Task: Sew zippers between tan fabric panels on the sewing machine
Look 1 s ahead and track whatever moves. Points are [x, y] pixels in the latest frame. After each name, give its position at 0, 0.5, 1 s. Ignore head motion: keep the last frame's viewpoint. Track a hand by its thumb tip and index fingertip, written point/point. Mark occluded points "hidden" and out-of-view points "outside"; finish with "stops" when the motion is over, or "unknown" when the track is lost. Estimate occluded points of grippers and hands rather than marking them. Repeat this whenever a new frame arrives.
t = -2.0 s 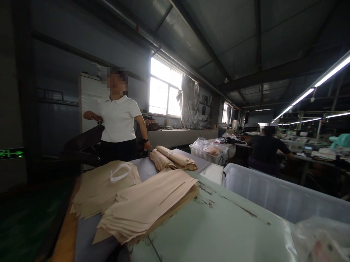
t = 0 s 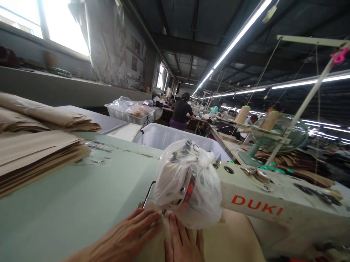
left hand: outside/[173, 226] [142, 258]/[165, 222] outside/[167, 223]
right hand: [170, 238]/[168, 214] [166, 234]/[168, 213] [162, 235]/[167, 212]

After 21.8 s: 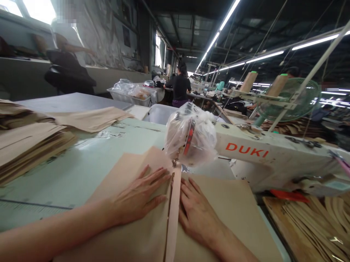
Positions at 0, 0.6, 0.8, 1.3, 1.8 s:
tan fabric panel with edge strip: [129, 207] [128, 202] [128, 200] [137, 183] [137, 179]
plain tan fabric panel: [219, 222] [218, 215] [217, 213] [217, 198] [214, 189]
right hand: [176, 204]/[167, 184] [174, 204]/[168, 184] [177, 200]/[170, 182] [184, 184]/[174, 171] [184, 184]/[174, 171]

